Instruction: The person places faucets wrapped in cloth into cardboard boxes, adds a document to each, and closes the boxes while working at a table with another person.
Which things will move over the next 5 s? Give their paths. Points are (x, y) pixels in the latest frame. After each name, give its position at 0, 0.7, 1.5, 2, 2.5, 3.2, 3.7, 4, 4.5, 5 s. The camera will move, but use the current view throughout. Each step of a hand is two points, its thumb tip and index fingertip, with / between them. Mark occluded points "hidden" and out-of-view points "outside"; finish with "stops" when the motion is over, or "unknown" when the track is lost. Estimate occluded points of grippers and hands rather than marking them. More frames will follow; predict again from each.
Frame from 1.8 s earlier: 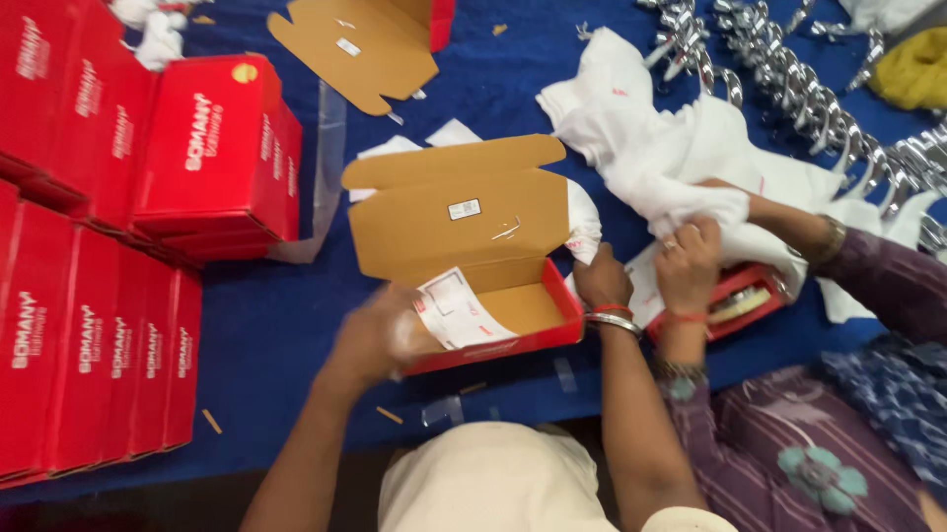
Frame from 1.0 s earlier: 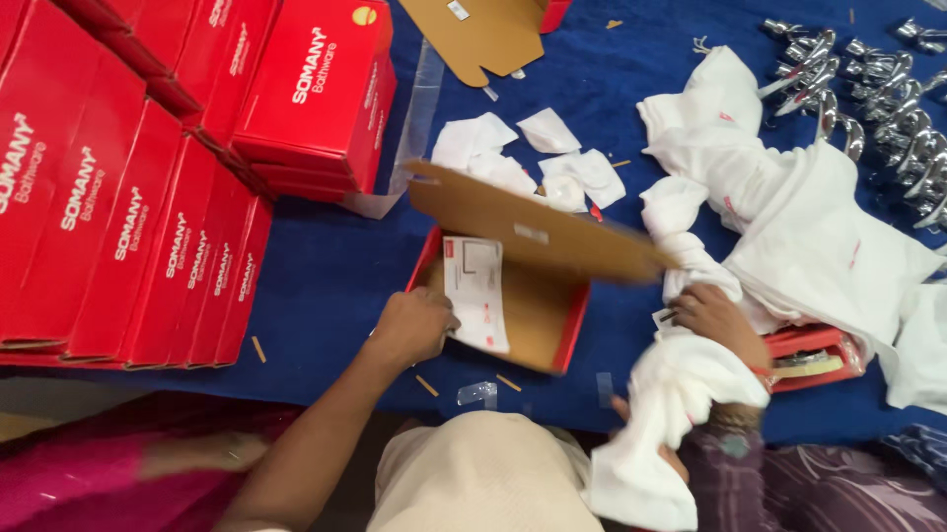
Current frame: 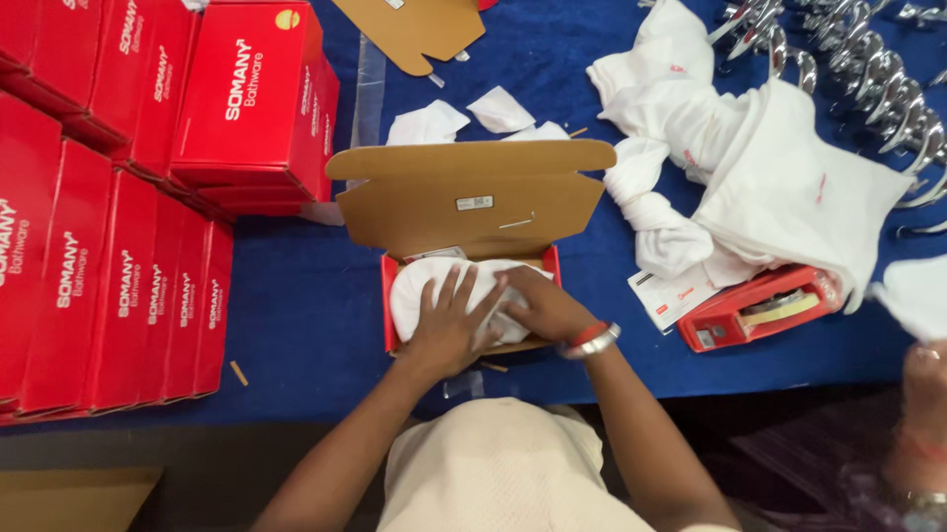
red cardboard box: (471, 259) (468, 283) (472, 280) (491, 291) (501, 286) (555, 294) (550, 295) (553, 298) (558, 297) (591, 313)
small white packet: (481, 303) (456, 321) hidden hidden hidden hidden hidden hidden hidden hidden
red tape dispenser: (759, 309) (759, 309) (759, 309) (759, 309) (759, 309) (759, 309) (781, 324) stops
left hand: (491, 330)/(497, 287) (377, 249)/(365, 230) (390, 279)/(368, 256) (383, 303)/(378, 262) (430, 311)/(444, 273) (497, 323)/(547, 287) (494, 331)/(540, 291) (498, 328)/(541, 290) (502, 329)/(547, 289) (532, 354)/(559, 335)
right hand: (504, 306)/(497, 270) (565, 244)/(571, 223) (564, 283)/(590, 243) (585, 315)/(594, 265) (556, 317)/(562, 275) (722, 338)/(771, 346) (732, 362)/(753, 349) (795, 357)/(770, 352) (759, 367)/(739, 361) (592, 355)/(572, 363)

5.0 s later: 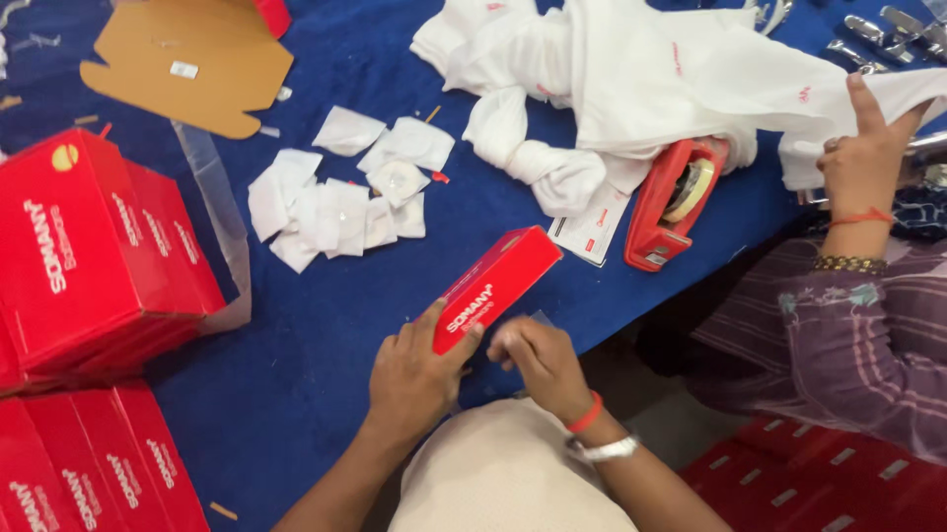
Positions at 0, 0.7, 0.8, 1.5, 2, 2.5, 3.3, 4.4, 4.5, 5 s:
red cardboard box: (493, 288) (485, 291) (478, 294) (116, 198) (38, 189) (27, 225) stops
red cardboard box: (192, 56) (192, 56) (192, 56) (192, 56) (192, 56) (192, 56) outside (363, 313) (366, 314) (320, 306)
white printed document card: (589, 225) (589, 225) (589, 225) (589, 225) (589, 225) (589, 225) (589, 225) (567, 227) (565, 227) (429, 298)
left hand: (458, 356)/(472, 325) (483, 303)/(460, 289) (472, 305)/(474, 277) (144, 259)/(39, 201) (105, 159)/(37, 113) (199, 99)/(151, 63) (264, 35)/(257, 32) (365, 340)/(331, 312) (367, 339)/(334, 311) (266, 197)/(228, 171)
right hand: (513, 326)/(502, 340) (491, 306)/(492, 318) (490, 310)/(491, 309) (438, 380)/(412, 351) (444, 337)/(429, 329) (488, 304)/(480, 295) (511, 297)/(510, 291) (554, 250)/(567, 247) (557, 250)/(569, 246) (458, 339)/(448, 321)

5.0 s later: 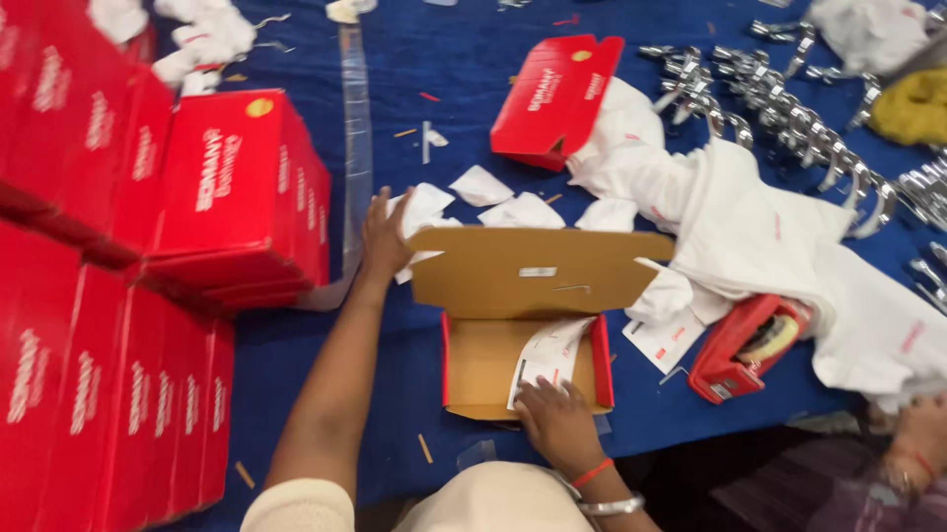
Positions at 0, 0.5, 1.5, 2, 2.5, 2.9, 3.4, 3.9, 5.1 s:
red cardboard box: (530, 328) (530, 328) (530, 328) (486, 321) (499, 402) (493, 338) (507, 335) (558, 328) (566, 357)
faucet wrapped in white cloth: (651, 281) (651, 281) (484, 347) (485, 366) hidden hidden hidden hidden hidden
white printed document card: (547, 359) (544, 337) (544, 337) (544, 337) hidden hidden hidden hidden hidden
small white packet: (422, 210) (329, 403) (466, 349) (475, 352) hidden hidden hidden hidden hidden
left hand: (416, 228)/(401, 198) (343, 378)/(324, 357) (496, 379)/(479, 329) (382, 287)/(362, 270) (421, 446)/(420, 414) (389, 347)/(364, 314) (400, 357)/(390, 318) (477, 366)/(521, 322) (511, 405)/(533, 383)
right hand: (526, 409)/(522, 390) (593, 331)/(605, 311) (506, 383)/(494, 358) (569, 277)/(580, 248) (577, 429)/(574, 395) (579, 330)/(587, 290) (583, 355)/(597, 309) (631, 366)/(645, 350) (633, 413)/(613, 418)

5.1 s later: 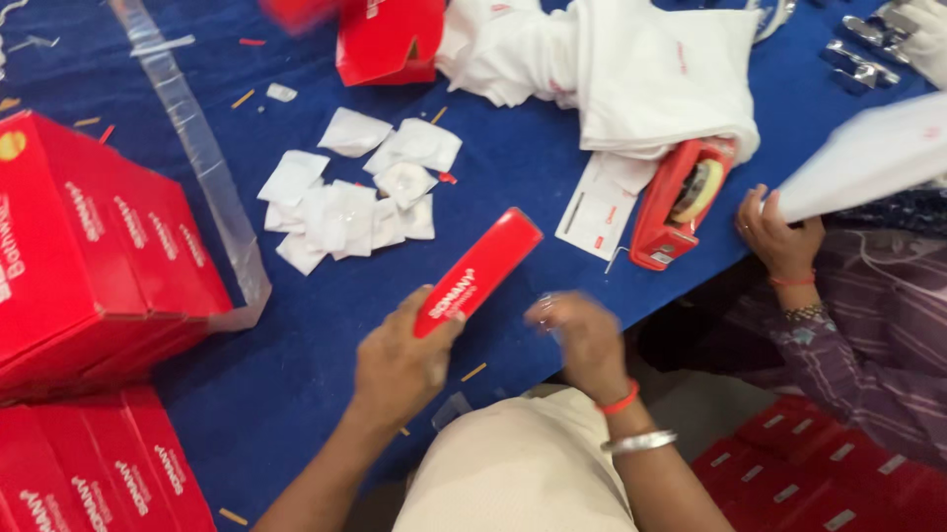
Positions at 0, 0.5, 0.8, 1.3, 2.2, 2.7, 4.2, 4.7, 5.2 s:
red cardboard box: (476, 275) (479, 291) (460, 290) (134, 279) outside stops
red cardboard box: (300, 12) (300, 12) (300, 12) (300, 12) (170, 10) (389, 285) (362, 308) stops
faucet wrapped in white cloth: hidden hidden hidden hidden hidden (466, 139) (517, 168) (570, 213) (467, 349)
white printed document card: (596, 214) (596, 214) (596, 214) (596, 214) (584, 194) (551, 284) (418, 341) stops
small white packet: hidden hidden hidden hidden hidden (269, 189) (256, 183) (369, 311) (363, 378)
left hand: (445, 343)/(456, 313) (484, 291)/(449, 286) (457, 300)/(465, 253) (234, 352)/(101, 299) (229, 13)/(235, 37) (418, 349)/(430, 325) (281, 214)/(261, 182) (375, 317)/(361, 284) (398, 375)/(372, 347)
right hand: (564, 299)/(552, 308) (491, 302)/(492, 325) (485, 300)/(481, 295) (396, 356)/(375, 322) (570, 234)/(575, 231) (589, 311)/(594, 304) (525, 214)/(541, 194) (571, 240)/(565, 216) (506, 348)/(496, 344)

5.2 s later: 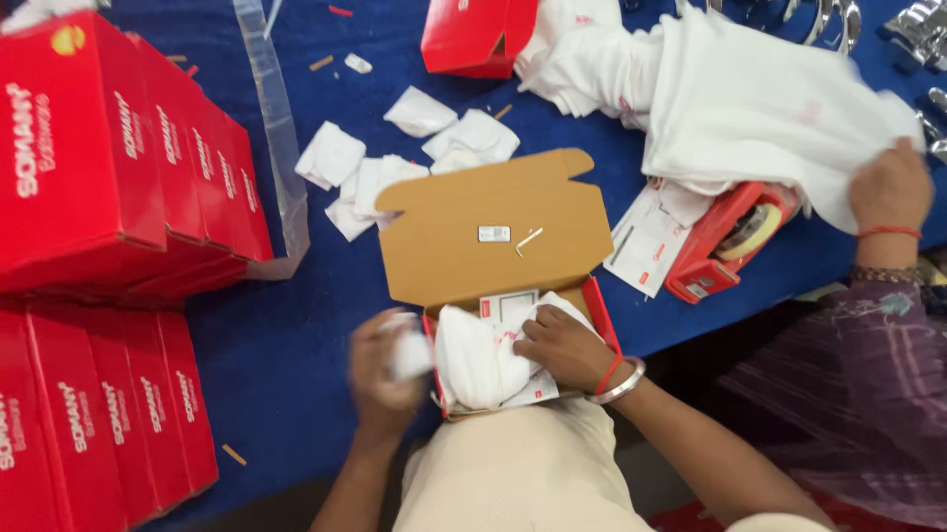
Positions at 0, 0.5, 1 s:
red cardboard box: (506, 296) (506, 296) (514, 319)
small white packet: (408, 352) (487, 334) (479, 332)
left hand: (433, 358)/(415, 326) (489, 345)/(495, 316) (386, 300)/(379, 277)
right hand: (533, 356)/(524, 350) (597, 278)/(637, 246) (580, 280)/(595, 245)

